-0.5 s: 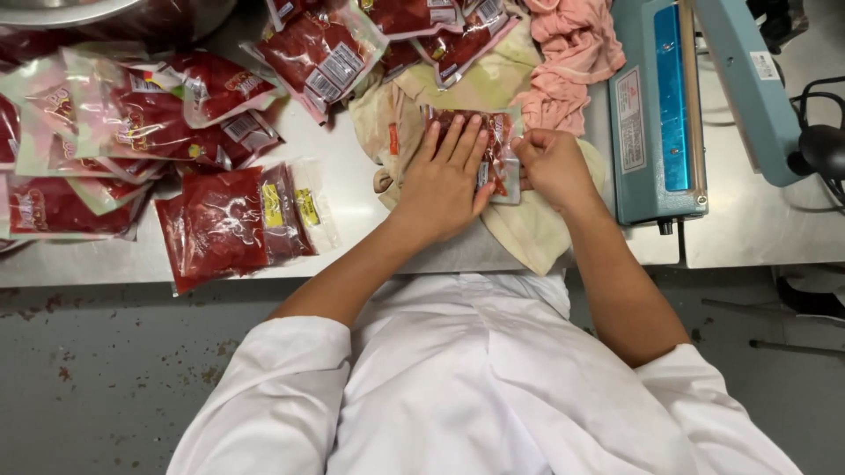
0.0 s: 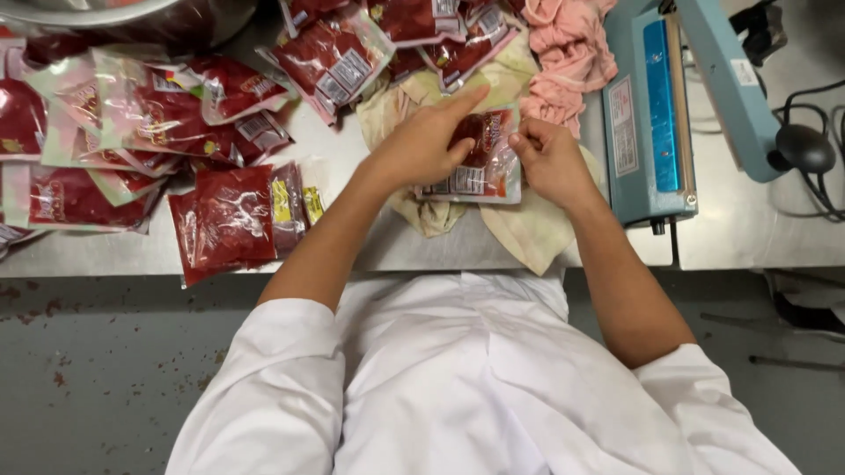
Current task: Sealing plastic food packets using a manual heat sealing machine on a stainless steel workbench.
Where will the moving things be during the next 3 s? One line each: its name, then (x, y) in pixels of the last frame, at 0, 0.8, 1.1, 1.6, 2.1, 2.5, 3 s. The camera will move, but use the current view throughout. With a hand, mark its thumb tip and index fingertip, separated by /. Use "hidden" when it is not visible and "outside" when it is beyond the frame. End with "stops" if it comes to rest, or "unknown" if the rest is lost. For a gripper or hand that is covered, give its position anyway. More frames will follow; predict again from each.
plastic packet of red food: (470, 156) (469, 119) outside outside outside outside outside
left hand: (471, 145)/(487, 84) (466, 137)/(454, 135) outside outside outside outside outside
right hand: (511, 136)/(519, 153) (471, 123)/(475, 118) outside outside outside outside outside

